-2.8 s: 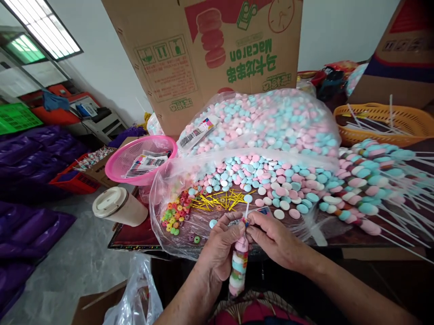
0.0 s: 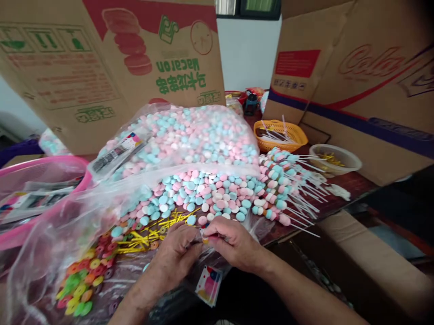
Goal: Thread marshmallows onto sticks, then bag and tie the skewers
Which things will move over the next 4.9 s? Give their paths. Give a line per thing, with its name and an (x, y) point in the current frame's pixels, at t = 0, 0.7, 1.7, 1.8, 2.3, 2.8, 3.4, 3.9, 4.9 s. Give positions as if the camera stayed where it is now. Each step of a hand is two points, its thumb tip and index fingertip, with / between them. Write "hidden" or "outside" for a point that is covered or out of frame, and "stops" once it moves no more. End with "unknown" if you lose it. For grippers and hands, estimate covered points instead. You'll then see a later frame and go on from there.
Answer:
pastel marshmallow skewer: hidden hidden (284, 157) (271, 184) (245, 232) (235, 253) (205, 261) (184, 273) outside
clear printed candy bag: (202, 242) (224, 225) (202, 221) (202, 221) (209, 242) (225, 256) (205, 260) (189, 272) outside
left hand: (205, 241)/(205, 252) (221, 232)/(220, 243) (188, 233)/(197, 229) (187, 234)/(195, 233) (190, 251)/(188, 266) (208, 260)/(209, 258) (236, 280)/(227, 261) (208, 302)/(211, 256) (163, 273)/(183, 298)
right hand: (211, 240)/(207, 237) (238, 215)/(244, 227) (298, 175)/(298, 183) (298, 196)/(290, 196) (293, 227)/(276, 229) (275, 241)/(268, 249) (252, 248)/(253, 257) (232, 249)/(237, 259) (164, 291)/(179, 294)

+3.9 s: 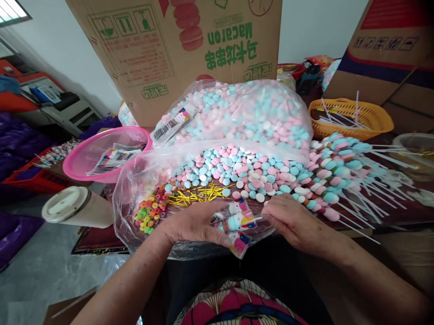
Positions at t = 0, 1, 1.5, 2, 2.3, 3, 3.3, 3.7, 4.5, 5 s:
pastel marshmallow skewer: (220, 223) (198, 250) (189, 262) (179, 248) (174, 240) (176, 240) (178, 237) (180, 233) (201, 227) (193, 247)
clear printed candy bag: (225, 222) (198, 250) (189, 262) (179, 248) (174, 240) (176, 242) (179, 239) (180, 234) (201, 227) (192, 248)
left hand: (241, 246)/(244, 217) (205, 217)/(217, 242) (212, 245)/(210, 254) (197, 249)/(201, 248) (179, 225)/(181, 228) (181, 218)/(181, 220) (183, 214)/(183, 217) (183, 212)/(184, 214) (205, 208)/(209, 207) (200, 223)/(208, 221)
right hand: (265, 216)/(269, 226) (205, 229)/(214, 236) (212, 232)/(197, 230) (206, 239)/(210, 254) (206, 194)/(207, 198) (206, 192)/(207, 197) (209, 202)/(207, 204) (208, 187)/(209, 192) (206, 206)/(191, 187) (199, 225)/(199, 233)

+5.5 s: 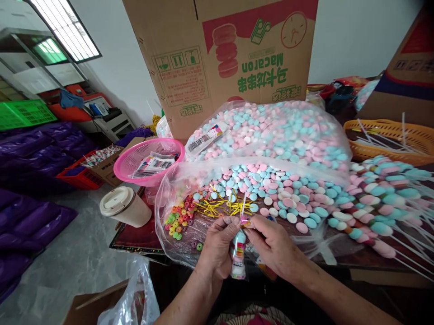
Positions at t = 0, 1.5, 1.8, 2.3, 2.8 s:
pastel marshmallow skewer: (239, 252) (254, 280) (261, 256) hidden hidden
clear printed candy bag: (239, 254) (254, 283) (261, 256) hidden hidden
clear printed candy bag: (260, 255) (260, 255) (260, 255) (260, 255) (262, 226)
left hand: (243, 220)/(237, 224) (264, 239)/(273, 263) (279, 268)/(276, 276) (281, 243)/(285, 225) (262, 218)/(256, 223)
right hand: (246, 228)/(248, 238) (260, 244)/(265, 254) (273, 260)/(280, 267) unknown

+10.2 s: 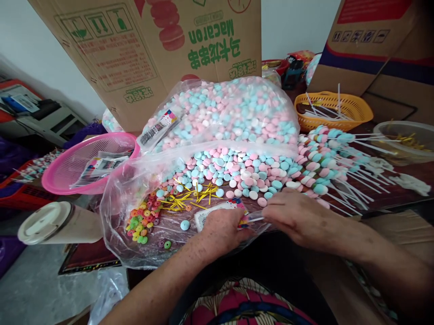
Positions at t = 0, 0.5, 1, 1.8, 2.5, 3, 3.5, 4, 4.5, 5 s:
clear printed candy bag: (235, 223) (224, 246) (212, 247) (198, 256) (170, 249) (186, 238) (200, 248) (194, 247) (196, 258) (227, 209)
pastel marshmallow skewer: (233, 224) (222, 249) (212, 247) (198, 256) (170, 249) (186, 236) (200, 246) (194, 247) (196, 256) (227, 209)
gold twist tie: hidden hidden hidden hidden (201, 209) (209, 198) (202, 218) (202, 226) (202, 225) hidden
left hand: (256, 232)/(245, 225) (235, 242)/(237, 246) (228, 239)/(228, 247) (192, 258)/(197, 259) (174, 221)/(179, 227) (190, 213)/(197, 216) (202, 221)/(212, 214) (201, 230)/(209, 232) (199, 223)/(200, 214) (208, 224)/(203, 204)
right hand: (264, 220)/(268, 229) (252, 213)/(258, 225) (222, 229)/(228, 242) (201, 238)/(204, 252) (197, 198)/(201, 204) (209, 207)/(206, 205) (205, 215)/(205, 208) (206, 229)/(204, 236) (203, 229)/(212, 241) (234, 212)/(232, 219)

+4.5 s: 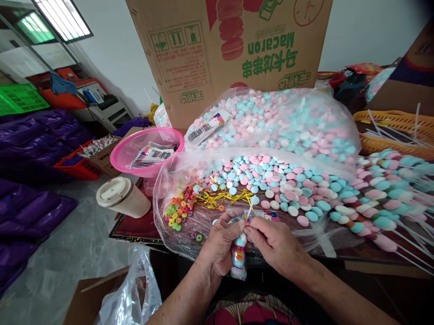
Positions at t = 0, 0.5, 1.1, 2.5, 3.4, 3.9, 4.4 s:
clear printed candy bag: (239, 255) (276, 215) (302, 280) hidden hidden hidden hidden
pastel marshmallow skewer: (239, 253) (276, 215) (302, 280) hidden hidden hidden hidden
clear printed candy bag: (252, 218) (252, 218) hidden (265, 219) (281, 212) (282, 212) (283, 216)
left hand: (246, 221)/(241, 213) (261, 224)/(246, 204) (224, 203)/(265, 221) (259, 207)/(256, 211) (281, 221)/(273, 222) (267, 214)/(270, 220) (264, 218)/(267, 225)
right hand: (247, 228)/(255, 242) (286, 219)/(281, 226) (277, 230)/(284, 247) (392, 258)/(370, 247) (286, 207)/(297, 225) (402, 230)/(400, 237) (391, 245)/(358, 231)

